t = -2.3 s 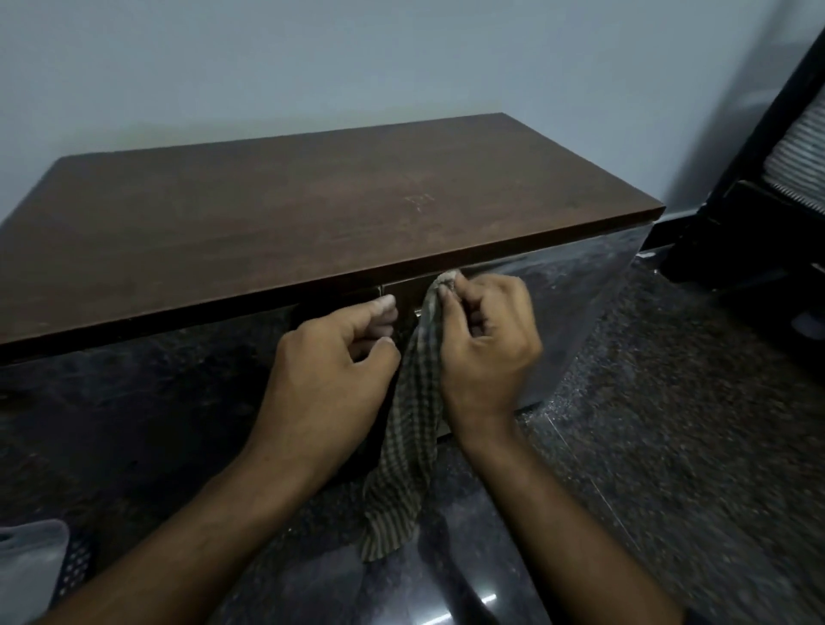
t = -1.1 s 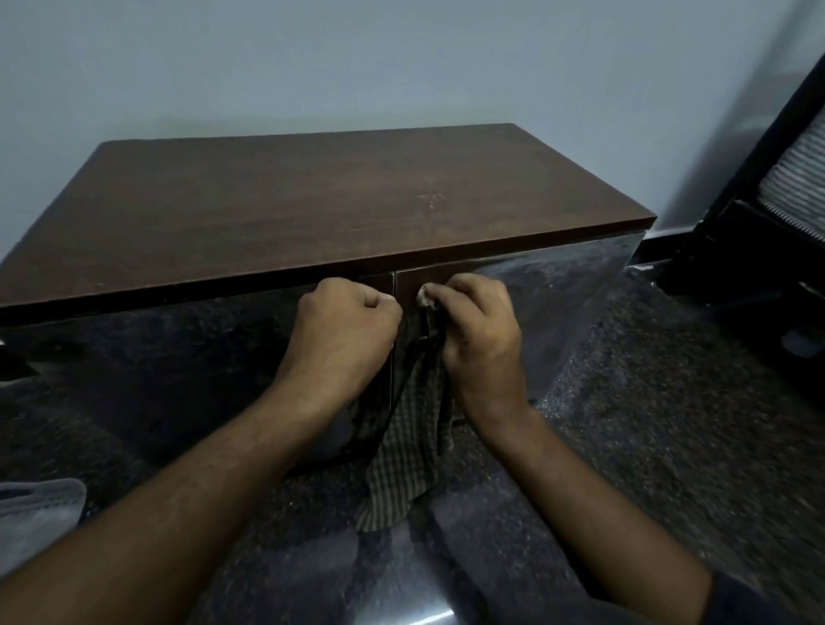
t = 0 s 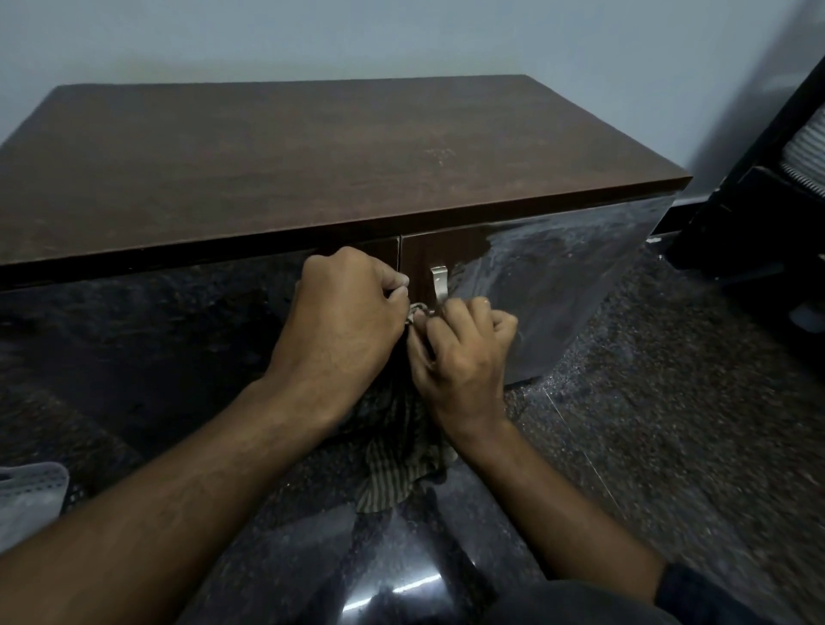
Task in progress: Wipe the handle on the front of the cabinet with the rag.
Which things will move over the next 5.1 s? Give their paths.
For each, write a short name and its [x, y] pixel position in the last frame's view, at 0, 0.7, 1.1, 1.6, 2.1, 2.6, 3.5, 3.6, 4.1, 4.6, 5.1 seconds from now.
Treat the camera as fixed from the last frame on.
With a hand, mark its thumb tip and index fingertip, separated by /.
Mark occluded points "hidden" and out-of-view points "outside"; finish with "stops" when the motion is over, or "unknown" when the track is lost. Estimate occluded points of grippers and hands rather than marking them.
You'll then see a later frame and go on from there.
green checkered rag: [400, 438] [423, 398] [413, 400] [419, 406] [414, 414] [417, 416] [394, 437] [397, 441] [420, 432] [420, 412] [419, 409]
left hand: [407, 280]/[413, 278] [423, 285]/[432, 251] [418, 292]/[423, 262] [411, 283]/[415, 261] [408, 302]/[420, 265] [405, 311]/[416, 274] [406, 330]/[417, 272] [416, 336]/[427, 275] [421, 332]/[435, 272] [420, 327]/[436, 274] [433, 333]/[458, 292]
right hand: [424, 315]/[429, 329] [472, 285]/[469, 278] [441, 283]/[448, 264] [460, 283]/[456, 252] [461, 313]/[456, 295] [454, 317]/[458, 309] [414, 338]/[414, 341] [417, 334]/[415, 342] [460, 325]/[457, 313] [474, 293]/[469, 278] [458, 299]/[459, 285]

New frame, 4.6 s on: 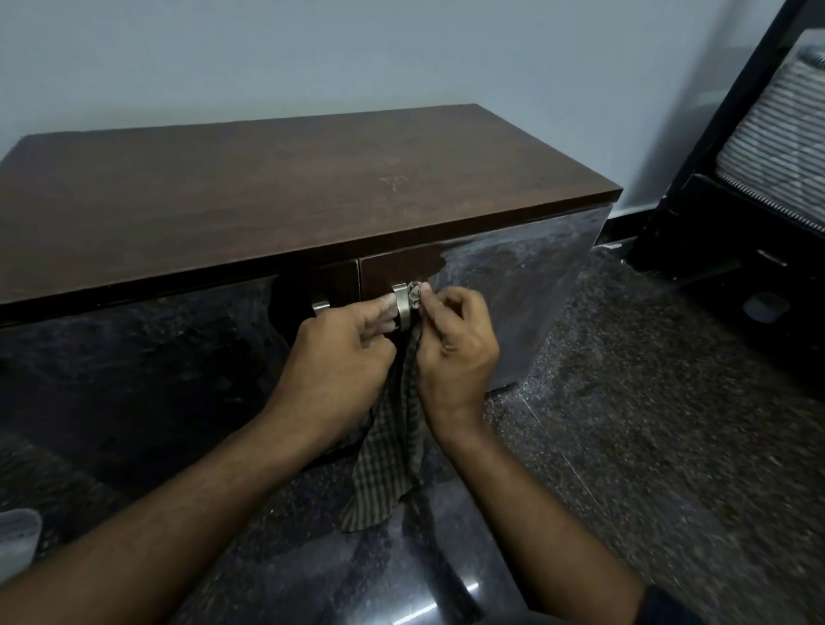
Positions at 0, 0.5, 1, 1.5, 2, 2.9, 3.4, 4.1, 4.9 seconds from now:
green checkered rag: [392, 423] [388, 419] [380, 436] [392, 431] [392, 419] [366, 482] [374, 444] [378, 436] [384, 426]
left hand: [384, 341]/[397, 291] [394, 346]/[417, 306] [382, 345]/[388, 300] [389, 366]/[394, 298] [386, 365]/[391, 301] [370, 355]/[376, 296] [373, 356]/[377, 294] [376, 352]/[380, 294] [379, 340]/[381, 286]
right hand: [435, 307]/[429, 292] [419, 313]/[419, 300] [417, 341]/[418, 335] [424, 329]/[423, 324] [434, 297]/[437, 298] [369, 358]/[368, 358] [403, 339]/[407, 340] [409, 328]/[413, 326] [399, 303]/[408, 288]

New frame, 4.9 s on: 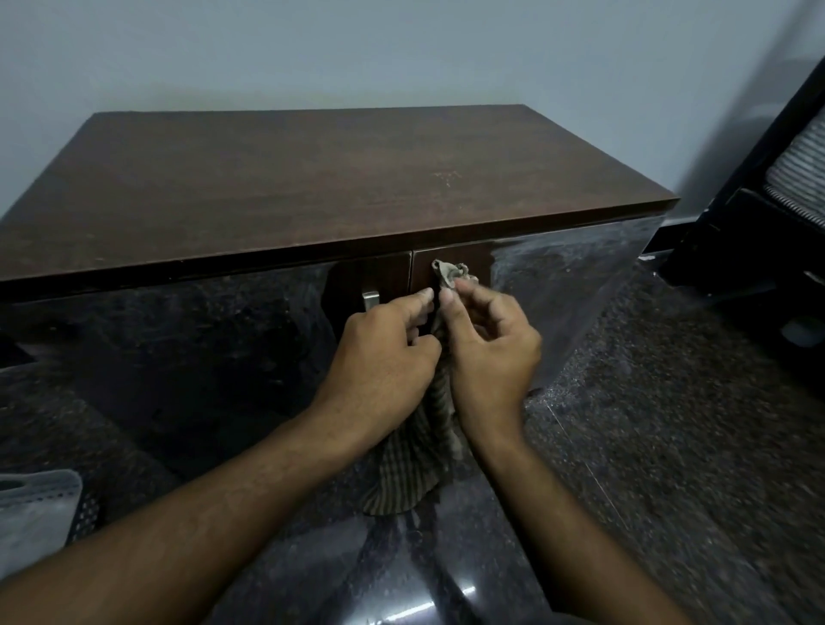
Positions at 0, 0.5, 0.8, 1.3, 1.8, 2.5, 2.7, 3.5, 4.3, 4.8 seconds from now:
green checkered rag: [425, 419] [429, 414] [425, 419] [435, 409] [426, 413] [415, 394] [382, 396] [377, 395] [432, 342] [376, 355]
left hand: [427, 334]/[431, 280] [419, 324]/[425, 279] [418, 325]/[420, 277] [426, 332]/[428, 284] [415, 335]/[424, 289] [372, 354]/[386, 348] [358, 330]/[363, 321] [377, 448]/[373, 439] [429, 309]/[434, 317] [349, 413]/[364, 386]
right hand: [448, 299]/[458, 284] [445, 280]/[464, 286] [445, 319]/[457, 321] [440, 321]/[465, 305] [442, 332]/[454, 342] [449, 313]/[452, 301] [384, 299]/[386, 287] [375, 336]/[386, 331] [437, 365]/[407, 356] [387, 344]/[359, 326]

